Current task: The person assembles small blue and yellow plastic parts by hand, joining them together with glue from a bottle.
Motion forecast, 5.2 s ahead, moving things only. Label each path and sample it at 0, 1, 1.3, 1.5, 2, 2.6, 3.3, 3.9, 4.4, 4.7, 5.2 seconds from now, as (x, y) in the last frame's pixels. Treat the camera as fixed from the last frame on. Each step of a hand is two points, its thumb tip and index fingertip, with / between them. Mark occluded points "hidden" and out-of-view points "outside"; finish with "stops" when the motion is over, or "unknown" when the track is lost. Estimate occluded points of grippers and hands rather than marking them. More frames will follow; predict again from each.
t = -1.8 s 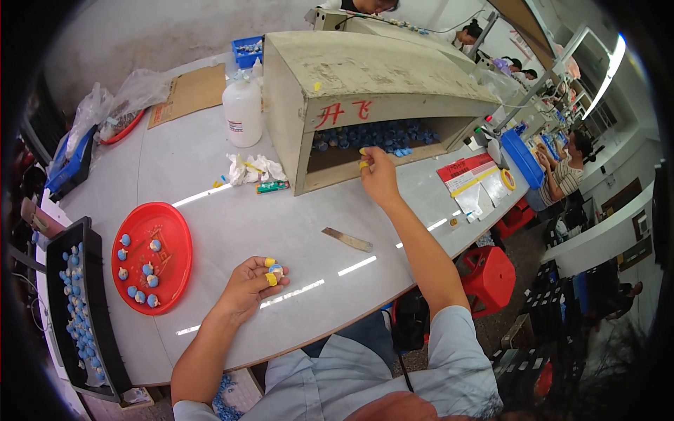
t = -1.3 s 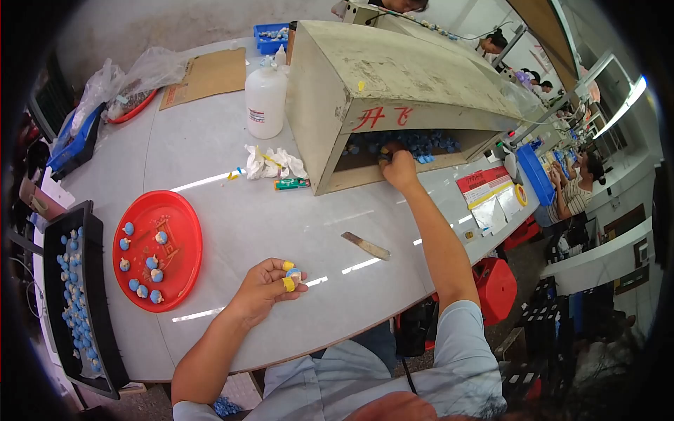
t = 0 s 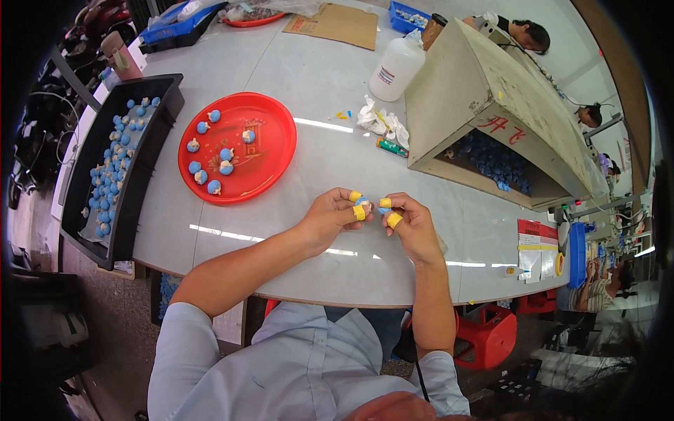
blue and cream toy head: (363, 206) (371, 207) (373, 210) (374, 211) (373, 212) (375, 215) (374, 216) (376, 218) (375, 215) (367, 215) (364, 222)
left hand: (366, 205)/(360, 198) (366, 204)/(364, 202) (364, 205)/(368, 204) (366, 207)/(370, 204) (366, 210)/(370, 206) (367, 211)/(369, 207) (367, 212)/(371, 209) (368, 213)/(371, 210) (366, 206)/(368, 209) (363, 205)/(362, 215) (362, 211)/(359, 217)
right hand: (387, 215)/(384, 203) (381, 215)/(382, 191) (384, 215)/(385, 190) (384, 215)/(385, 191) (382, 218)/(385, 193) (382, 221)/(387, 196) (382, 221)/(386, 199) (382, 221)/(387, 202) (378, 212)/(378, 212) (373, 205)/(369, 218) (370, 210)/(364, 220)

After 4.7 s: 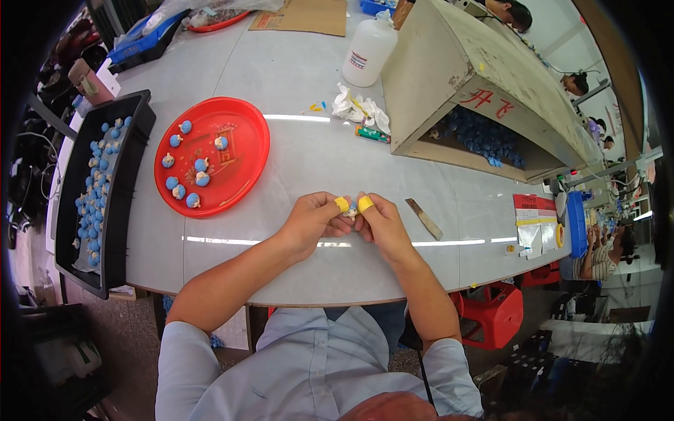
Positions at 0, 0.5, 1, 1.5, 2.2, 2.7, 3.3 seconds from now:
blue and cream toy head: (353, 208) (351, 217) (351, 218) (350, 194) (351, 207) (351, 206) (349, 200)
left hand: (347, 199)/(348, 209) (346, 205)/(344, 212) (349, 207)/(345, 212) (346, 192)/(345, 192) (345, 207)/(346, 200) (344, 209)/(344, 201) (343, 204)/(342, 192)
right hand: (358, 197)/(355, 212) (355, 203)/(350, 214) (357, 203)/(355, 217) (363, 196)/(357, 195) (359, 210)/(356, 203) (358, 209)/(355, 203) (358, 204)/(353, 192)

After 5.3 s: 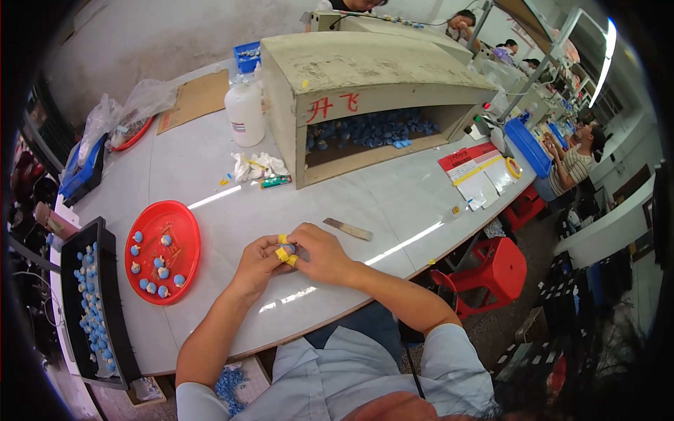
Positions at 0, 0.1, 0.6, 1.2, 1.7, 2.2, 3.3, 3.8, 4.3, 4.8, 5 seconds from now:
small glue bottle with blue nozzle: (474, 204) (474, 204) (460, 210) (328, 264) (324, 273) (316, 280) (317, 281) (377, 237) (466, 211) stops
blue and cream toy head: (289, 250) (292, 251) (284, 257) (296, 268) (299, 272) (297, 269) (293, 267) (292, 262) stops
left hand: (287, 246)/(286, 238) (292, 251)/(292, 243) (284, 256)/(284, 249) (292, 267)/(297, 258) (298, 272)/(303, 265) (291, 268)/(298, 262) (293, 264)/(296, 260) (286, 259)/(292, 254) stops
right hand: (295, 256)/(294, 238) (305, 262)/(304, 241) (450, 206)/(465, 206) (322, 269)/(325, 254) (321, 277)/(323, 263) (313, 281)/(317, 270) (312, 284)/(318, 272) (373, 241)/(379, 227) (455, 208)/(464, 204) (389, 164)/(389, 155) (383, 149)/(382, 137)

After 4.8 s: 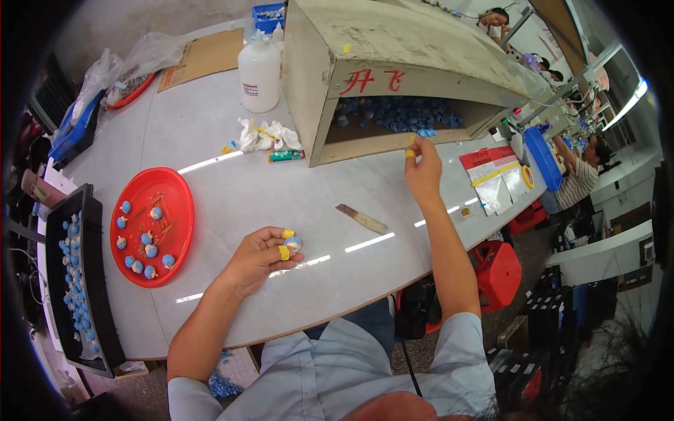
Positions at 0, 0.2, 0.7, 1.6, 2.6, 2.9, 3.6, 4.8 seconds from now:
blue and cream toy head: (293, 244) (297, 245) (297, 238) (291, 222) (299, 228) (299, 228) (295, 236) (296, 234)
left hand: (291, 247)/(293, 236) (295, 248)/(297, 236) (297, 240)/(298, 230) (285, 222)/(284, 214) (291, 226)/(295, 221) (291, 227)/(295, 222) (284, 222)/(292, 232) (289, 227)/(291, 231)
right hand: (412, 152)/(414, 142) (405, 134)/(405, 122) (409, 161)/(407, 151) (300, 226)/(295, 208) (308, 228)/(300, 216) (308, 227)/(300, 215) (294, 225)/(301, 232) (301, 219)/(301, 231)

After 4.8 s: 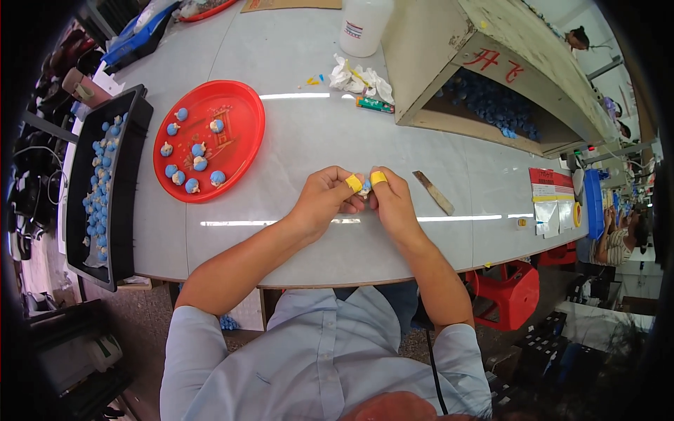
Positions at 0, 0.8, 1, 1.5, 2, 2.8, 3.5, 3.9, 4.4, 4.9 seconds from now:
right hand: (374, 173)/(368, 185) (372, 180)/(367, 171) (370, 184)/(367, 177) (369, 185)/(367, 181) (370, 181)/(364, 177) (369, 180)/(365, 175) (370, 185)/(369, 181) (369, 185)/(370, 182) (370, 183)/(366, 172) (370, 184)/(367, 177)

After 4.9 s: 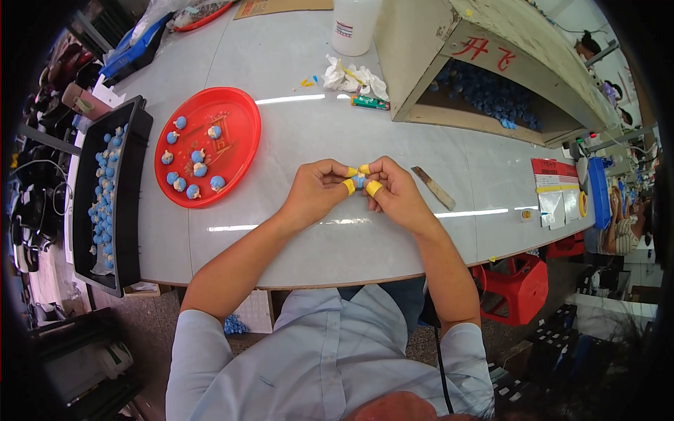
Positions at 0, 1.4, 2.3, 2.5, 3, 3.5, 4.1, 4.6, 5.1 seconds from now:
left hand: (353, 183)/(354, 175) (353, 180)/(355, 173) (348, 167)/(350, 161) (348, 167)/(351, 161) (354, 178)/(355, 170) (354, 180)/(354, 173) (364, 174)/(359, 169) (217, 161)/(207, 136) (282, 164)/(270, 140)
right hand: (368, 181)/(364, 175) (369, 178)/(364, 171) (370, 177)/(363, 173) (371, 179)/(363, 173) (371, 178)/(363, 171) (366, 180)/(361, 175) (370, 184)/(366, 167) (449, 113)/(453, 101) (431, 110)/(439, 102)

